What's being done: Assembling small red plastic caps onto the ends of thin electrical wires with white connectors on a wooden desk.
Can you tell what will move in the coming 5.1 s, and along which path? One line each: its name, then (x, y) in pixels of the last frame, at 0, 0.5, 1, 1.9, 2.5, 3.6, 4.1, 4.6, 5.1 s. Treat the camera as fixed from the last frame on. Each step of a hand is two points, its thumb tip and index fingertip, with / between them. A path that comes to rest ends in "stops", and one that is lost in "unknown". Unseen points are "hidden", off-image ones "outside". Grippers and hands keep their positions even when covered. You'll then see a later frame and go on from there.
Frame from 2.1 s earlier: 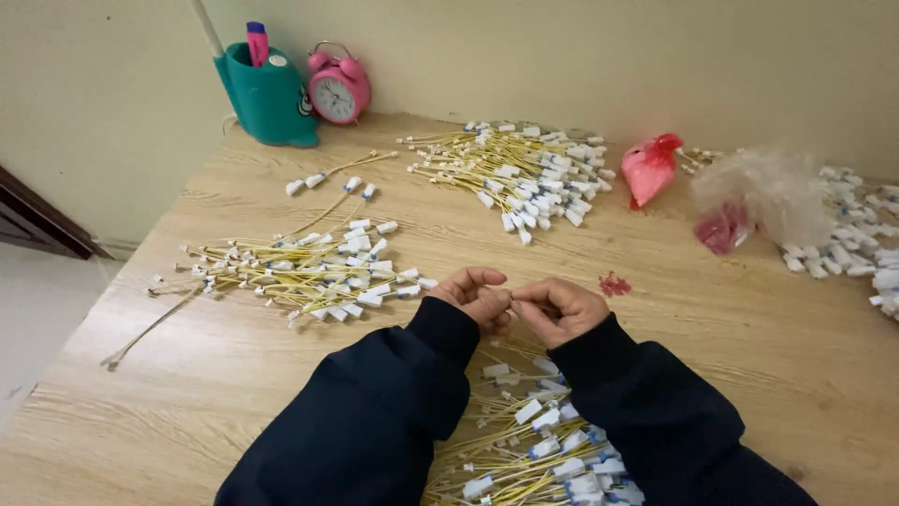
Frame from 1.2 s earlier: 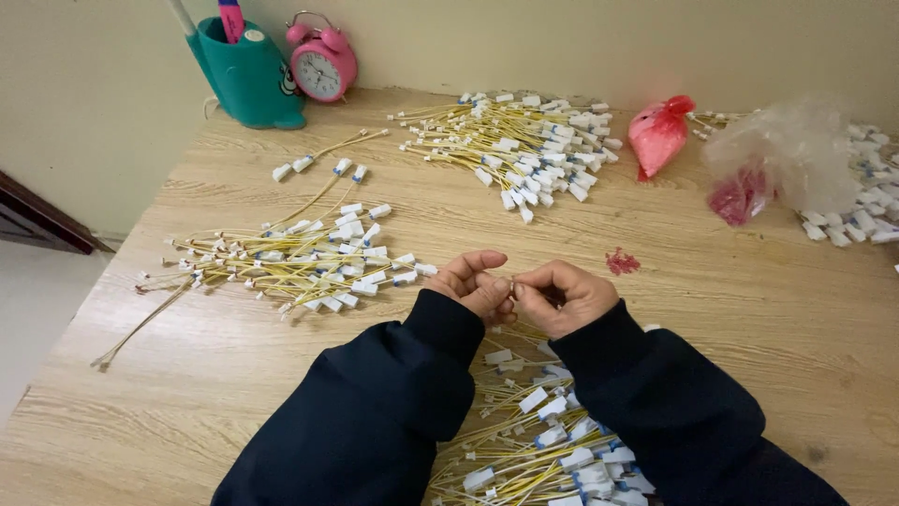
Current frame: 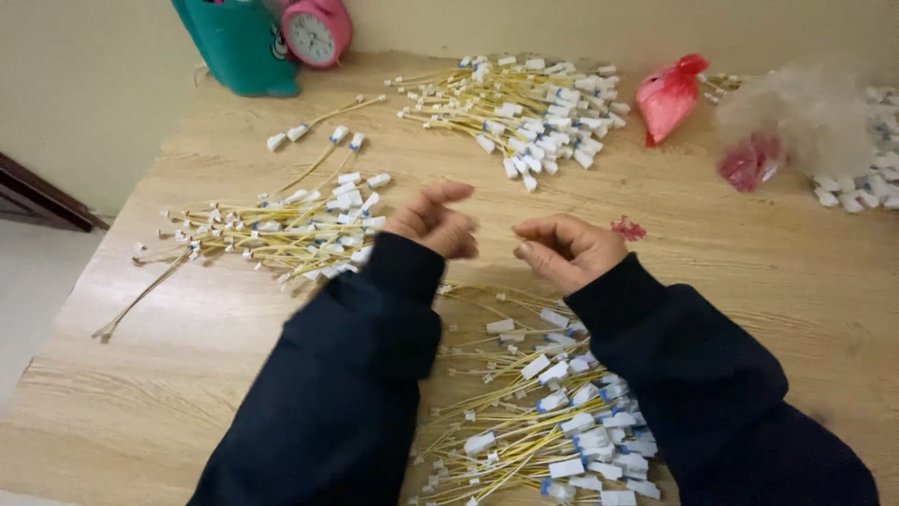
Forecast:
yellow wire with white connectors: (517, 267) (479, 226) (473, 238) (377, 201) stops
yellow wire with white connectors: hidden hidden hidden hidden (532, 267) (555, 247) (541, 270) stops
left hand: (471, 220)/(463, 191) (417, 201)/(419, 175) (410, 197)/(420, 183) (351, 182)/(326, 151) (493, 251)/(500, 245) (483, 238)/(493, 226) (486, 253)/(491, 244) (484, 256)/(489, 250) (490, 257)/(494, 243)
right hand: (522, 247)/(520, 234) (515, 257)/(512, 239) (504, 277)/(497, 263) (541, 321)/(551, 304) (545, 281)/(546, 275) (584, 251)/(585, 243) (594, 258)/(594, 247) (653, 234)/(654, 223) (638, 212)/(622, 204)

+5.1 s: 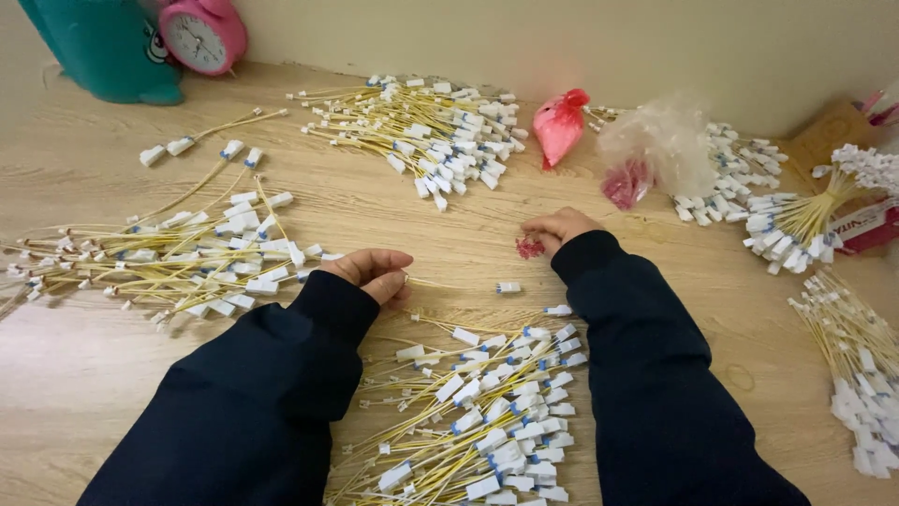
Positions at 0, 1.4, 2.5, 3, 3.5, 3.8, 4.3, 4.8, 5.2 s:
left hand: (404, 279)/(407, 264) (401, 279)/(405, 268) (433, 276)/(438, 272) (428, 266)/(435, 270) (422, 263)/(427, 273) (419, 259)/(427, 268) (420, 266)/(424, 269) (414, 263)/(418, 253) (413, 263)/(416, 253)
right hand: (541, 229)/(526, 222) (524, 229)/(530, 228) (448, 259)/(446, 265) (429, 266)/(427, 267) (424, 270)/(421, 264) (430, 273)/(425, 253) (425, 271)/(420, 265) (434, 269)/(434, 256) (430, 269)/(431, 264)

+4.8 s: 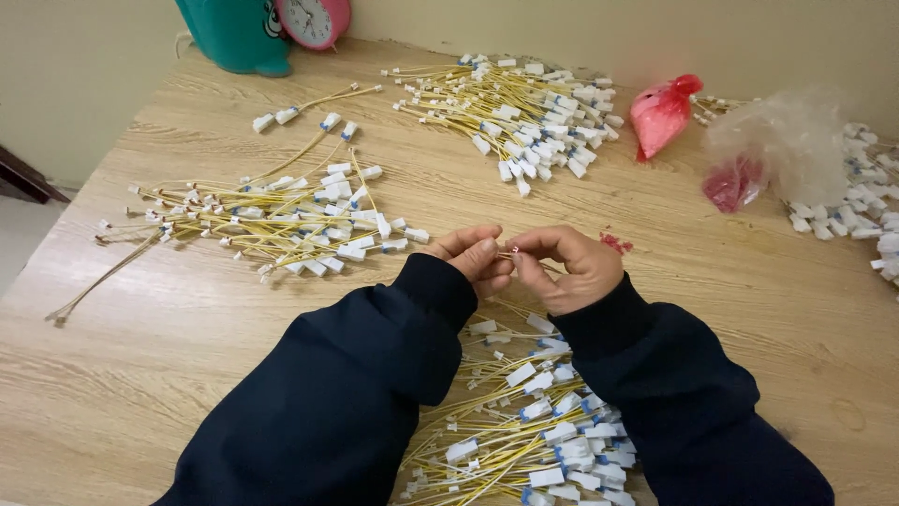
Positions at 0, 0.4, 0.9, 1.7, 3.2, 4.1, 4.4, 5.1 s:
yellow wire with white connectors: (537, 263) (540, 258) (539, 262) (537, 264) (541, 262) (545, 261) (547, 266) (384, 186)
left hand: (493, 245)/(497, 236) (492, 244)/(494, 235) (496, 249)/(496, 237) (495, 251)/(490, 232) (496, 250)/(488, 227) (496, 251)/(488, 220) (502, 254)/(493, 218) (339, 187)/(331, 158)
right hand: (517, 253)/(519, 239) (513, 252)/(515, 247) (515, 255)/(510, 249) (511, 255)/(511, 251) (515, 254)/(511, 246) (513, 253)/(509, 242) (511, 254)/(511, 246) (519, 320)/(522, 294)

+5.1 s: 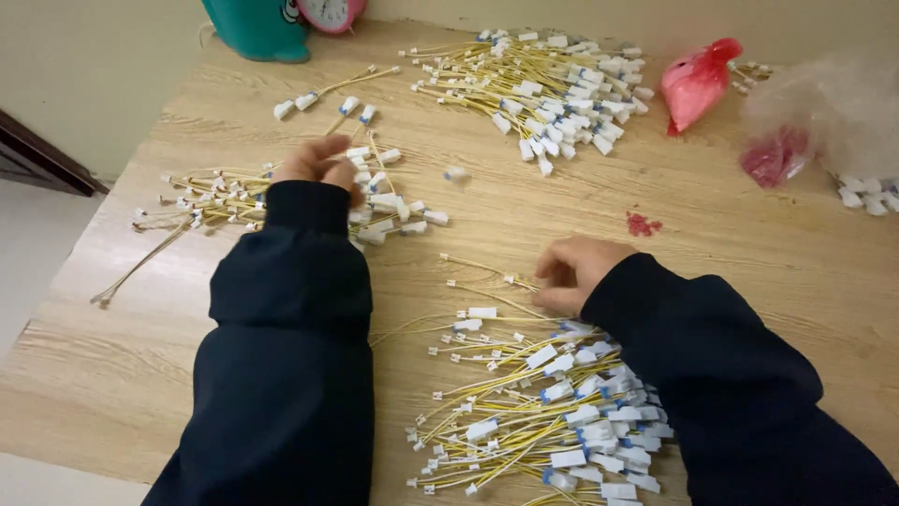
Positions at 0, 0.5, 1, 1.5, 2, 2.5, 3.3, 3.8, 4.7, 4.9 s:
yellow wire with white connectors: hidden hidden (531, 310) (574, 282) (552, 270) (643, 238) (595, 238) (579, 234) (560, 247) (561, 244)
left hand: (356, 171)/(348, 142) (458, 203)/(467, 185) (472, 197)/(479, 174) (454, 184)/(460, 165) (522, 271)/(522, 221) (563, 316)/(571, 298) (530, 229)/(530, 211) (525, 233)/(528, 224) (508, 235)/(509, 226) (512, 238)/(513, 227)
right hand: (539, 302)/(542, 277) (536, 291)/(542, 271) (461, 324)/(469, 303) (537, 278)/(542, 271) (539, 251)/(533, 243) (629, 184)/(623, 164) (563, 234)/(564, 183) (553, 236)/(549, 193) (641, 203)/(640, 197) (633, 200)/(631, 194)

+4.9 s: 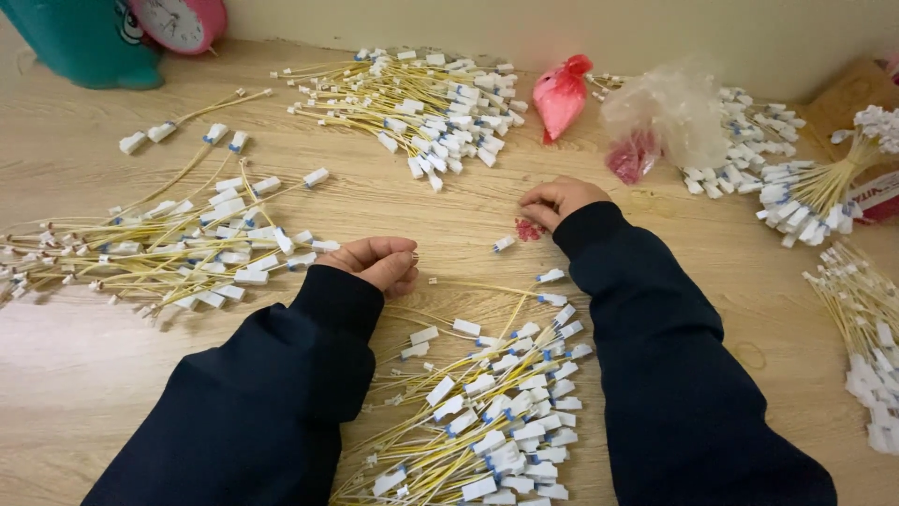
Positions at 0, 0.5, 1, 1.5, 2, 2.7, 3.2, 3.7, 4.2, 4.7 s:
left hand: (412, 258)/(412, 247) (422, 262)/(422, 250) (433, 264)/(435, 253) (425, 256)/(430, 249) (425, 261)/(428, 252) (417, 253)/(412, 227) (423, 257)/(415, 230) (419, 255)/(415, 227) (420, 259)/(411, 228) (423, 262)/(413, 227)
right hand: (525, 206)/(522, 200) (496, 203)/(495, 208) (431, 253)/(434, 250) (426, 244)/(429, 243) (429, 251)/(421, 247) (433, 255)/(428, 246) (432, 255)/(427, 253) (426, 254)/(422, 249) (428, 255)/(425, 255) (426, 259)/(422, 259)

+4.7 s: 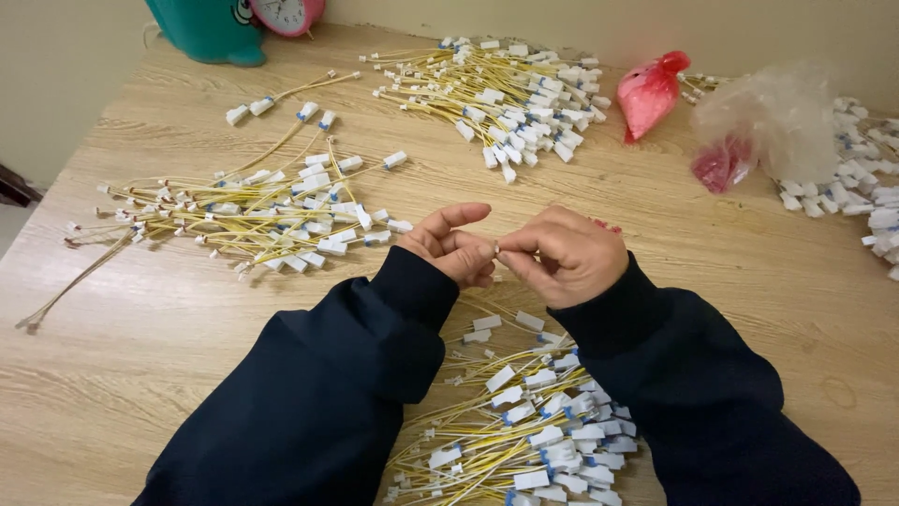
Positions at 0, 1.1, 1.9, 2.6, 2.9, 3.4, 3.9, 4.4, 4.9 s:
yellow wire with white connectors: (538, 259) (542, 260) (550, 264) (549, 260) (437, 205) (382, 185) stops
yellow wire with white connectors: hidden hidden hidden hidden hidden (549, 296) (544, 263) (544, 252) (532, 252)
left hand: (492, 250)/(485, 215) (495, 254)/(489, 213) (495, 252)/(485, 206) (493, 243)/(478, 196) (388, 197)/(387, 163) (359, 189)/(354, 151) (487, 250)/(491, 247) (484, 251)/(490, 241) (474, 250)/(477, 239)
right hand: (501, 246)/(499, 246) (505, 253)/(504, 242) (505, 246)/(499, 235) (501, 250)/(497, 226) (525, 273)/(521, 248) (526, 298)/(535, 290) (521, 264)/(526, 256) (520, 251)/(519, 250) (640, 192)/(639, 182)

